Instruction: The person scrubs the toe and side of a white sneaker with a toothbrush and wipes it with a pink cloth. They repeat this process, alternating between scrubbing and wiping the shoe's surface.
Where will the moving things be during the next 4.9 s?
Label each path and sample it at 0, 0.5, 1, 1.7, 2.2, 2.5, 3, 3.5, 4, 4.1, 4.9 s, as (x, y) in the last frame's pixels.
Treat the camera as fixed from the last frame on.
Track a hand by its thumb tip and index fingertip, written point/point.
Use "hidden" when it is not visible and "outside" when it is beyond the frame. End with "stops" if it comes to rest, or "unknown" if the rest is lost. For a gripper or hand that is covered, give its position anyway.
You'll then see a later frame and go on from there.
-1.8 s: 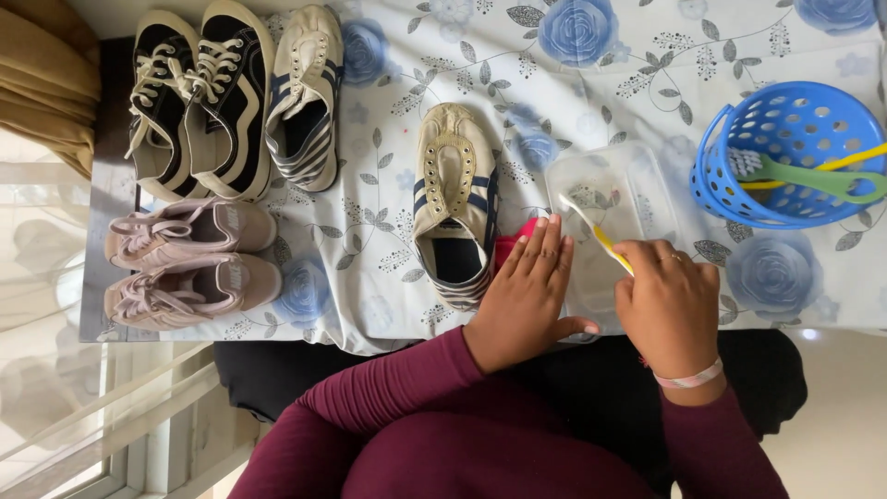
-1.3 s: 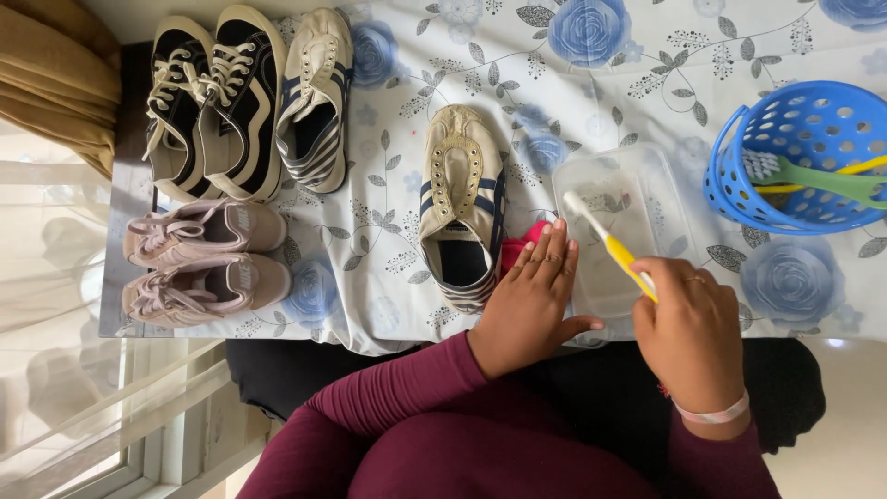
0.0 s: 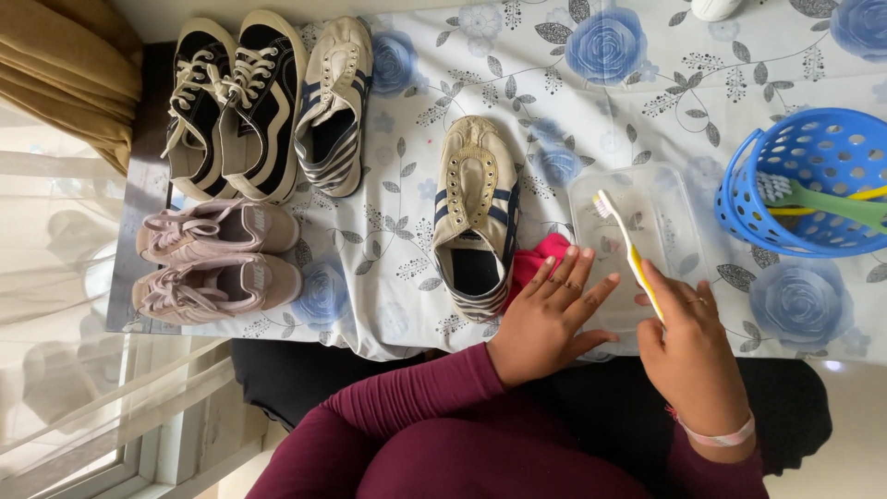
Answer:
white and yellow toothbrush: (633, 258) (616, 275) (634, 271) (529, 288) (542, 300) (533, 314) (517, 319) (528, 311) (526, 307) (516, 315) (508, 322)
left hand: (617, 336)/(617, 277) (615, 336)/(599, 269) (549, 318)/(543, 282) (471, 292)/(459, 292) (497, 278)/(480, 293) (477, 283)/(465, 296) (466, 284)/(455, 296) (466, 285)/(456, 299) (466, 285)/(457, 299) (466, 285)/(456, 299) (460, 288)/(453, 299)
right hand: (660, 322)/(640, 260) (644, 335)/(619, 273) (660, 336)/(646, 271) (544, 353)/(540, 289) (552, 341)/(553, 299) (544, 354)/(546, 312) (538, 362)/(532, 318) (552, 351)/(540, 306) (566, 346)/(529, 308) (555, 355)/(520, 316) (554, 364)/(511, 318)

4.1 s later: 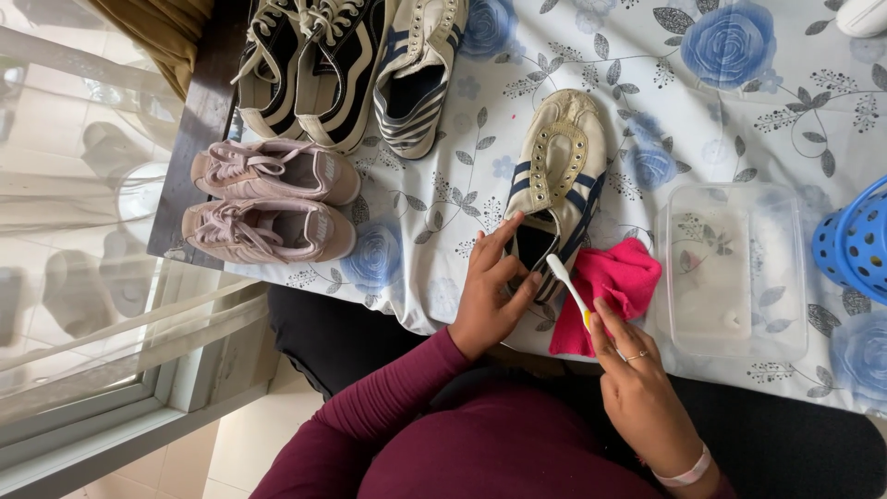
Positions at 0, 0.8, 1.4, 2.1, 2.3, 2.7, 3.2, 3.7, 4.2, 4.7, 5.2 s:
white and yellow toothbrush: (586, 315) (580, 321) (586, 318) (591, 311) (584, 322) (590, 320) (579, 332) (571, 330) (579, 325) stops
left hand: (537, 274)/(523, 287) (530, 276)/(519, 286) (530, 276)/(523, 284) (525, 277)/(514, 287) (523, 277)/(517, 286) (523, 278)/(519, 288) (523, 276)/(515, 287) (522, 275)/(515, 288) (522, 277)/(515, 287) stops
right hand: (613, 362)/(587, 316) (612, 371)/(582, 317) (617, 365)/(586, 312) (627, 357)/(586, 307) (624, 372)/(581, 321) (630, 367)/(586, 319) (616, 376)/(577, 329) (610, 375)/(570, 329) (620, 369)/(576, 324) stops

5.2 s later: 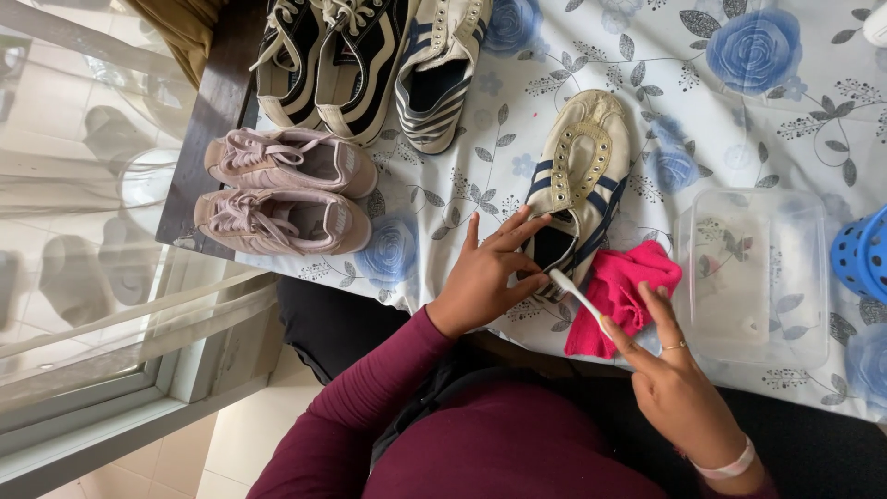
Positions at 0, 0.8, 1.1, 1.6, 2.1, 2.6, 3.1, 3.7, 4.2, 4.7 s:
white and yellow toothbrush: (603, 322) (605, 317) (604, 318) (616, 305) (605, 316) (601, 327) (622, 330) (655, 340) (789, 303) (778, 298)
left hand: (546, 281)/(537, 283) (542, 275)/(534, 288) (538, 275)/(535, 286) (537, 275)/(538, 283) (535, 277)/(536, 283) (536, 276)/(537, 284) (532, 307)/(545, 281) (571, 289)/(566, 265) (713, 352)/(711, 281) (708, 355)/(702, 279)
right hand: (644, 363)/(601, 321) (641, 370)/(604, 317) (639, 371)/(603, 319) (646, 358)/(614, 306) (641, 369)/(606, 317) (634, 378)/(603, 325) (656, 382)/(625, 329) (681, 394)/(660, 339) (803, 372)/(791, 315) (799, 360)/(780, 305)

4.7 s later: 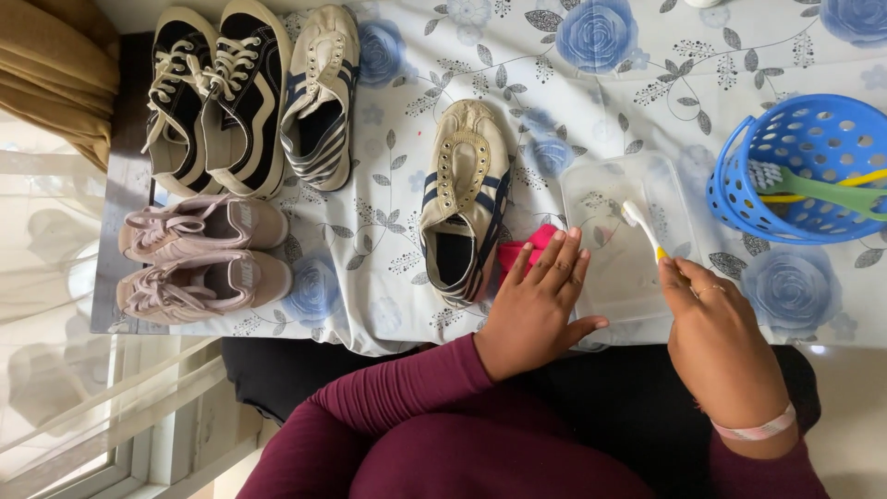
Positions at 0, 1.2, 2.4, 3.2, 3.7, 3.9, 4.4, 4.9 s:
white and yellow toothbrush: (661, 255) (623, 267) (512, 321) (497, 327) (504, 324) (511, 317) (509, 327) (530, 323)
left hand: (607, 323)/(587, 253) (597, 322)/(583, 250) (454, 274)/(451, 275) (440, 278)/(437, 288) (443, 281)/(447, 290) (444, 283)/(446, 291) (448, 283)/(448, 291) (440, 291)/(439, 286)
right hand: (692, 308)/(663, 261) (644, 336)/(628, 277) (549, 346)/(515, 327) (533, 347)/(497, 333) (545, 354)/(504, 329) (552, 350)/(509, 322) (551, 353)/(510, 332) (578, 341)/(530, 330)

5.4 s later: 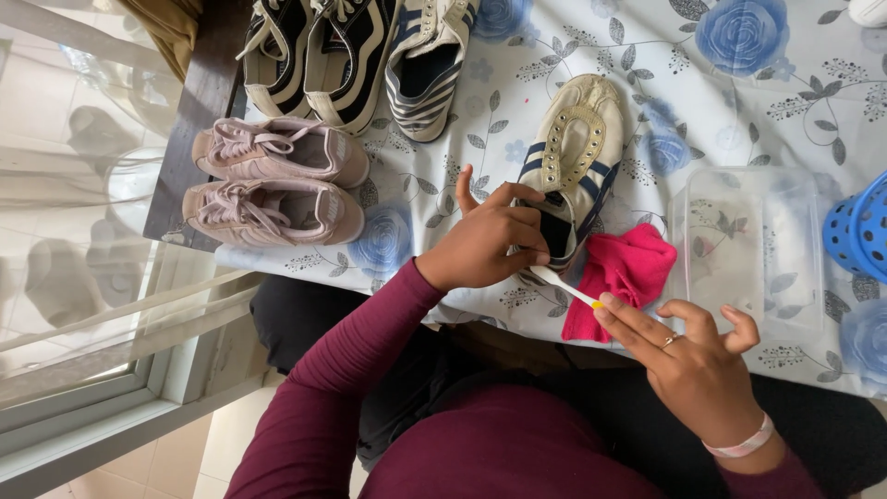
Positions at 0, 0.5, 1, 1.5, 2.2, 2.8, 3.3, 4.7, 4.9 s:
white and yellow toothbrush: (596, 304) (597, 297) (602, 296) (601, 294) (606, 287) (610, 304) (627, 312) (634, 299) (601, 282)
left hand: (545, 255)/(541, 262) (541, 258)/(535, 267) (541, 259)/(533, 264) (544, 254)/(536, 256) (540, 254)/(529, 261) (532, 259)/(521, 250) (564, 258)/(565, 258) (597, 260)/(583, 262) (598, 262)/(584, 262)
right hand: (652, 321)/(598, 308) (652, 312)/(600, 302) (671, 304)/(609, 295) (662, 307)/(608, 301) (665, 304)/(612, 298) (662, 325)/(616, 311) (679, 341)/(632, 321) (689, 329)/(642, 317) (647, 304)/(602, 294)

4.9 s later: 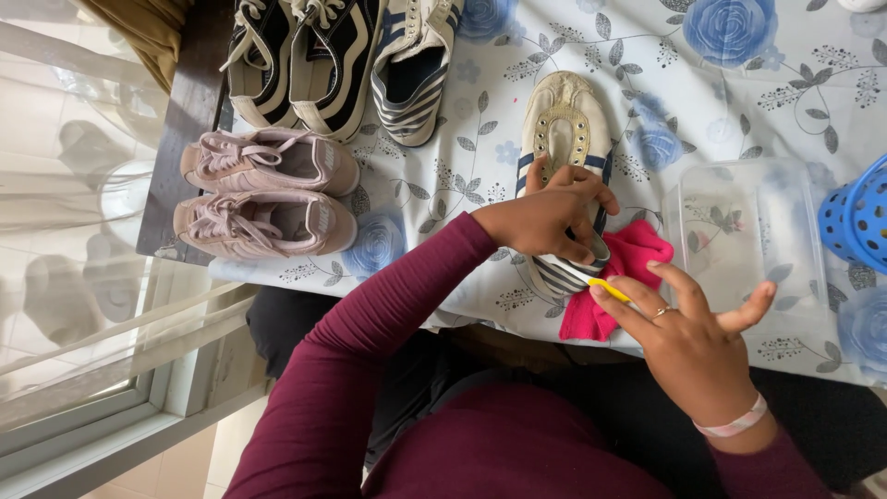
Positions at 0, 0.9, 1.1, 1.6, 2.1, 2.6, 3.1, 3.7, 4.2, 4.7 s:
white and yellow toothbrush: (595, 283) (616, 291) (632, 297) (629, 291) (624, 295) (620, 289) (616, 291) (591, 284) (574, 268) (583, 280)
left hand: (591, 263)/(576, 263) (589, 262)/(578, 262) (587, 261)/(576, 263) (588, 259)/(578, 262) (590, 262)/(578, 265) (573, 255)/(571, 256) (561, 239)/(548, 244) (555, 237)/(537, 245) (561, 239)/(541, 245) (562, 239)/(545, 244)
right hand: (641, 304)/(596, 295) (678, 315)/(619, 306) (718, 331)/(637, 306) (709, 321)/(630, 306) (696, 345)/(630, 307) (680, 340)/(619, 296) (685, 344)/(615, 301) (625, 336)/(588, 293) (611, 306)/(563, 272) (609, 334)/(574, 289)

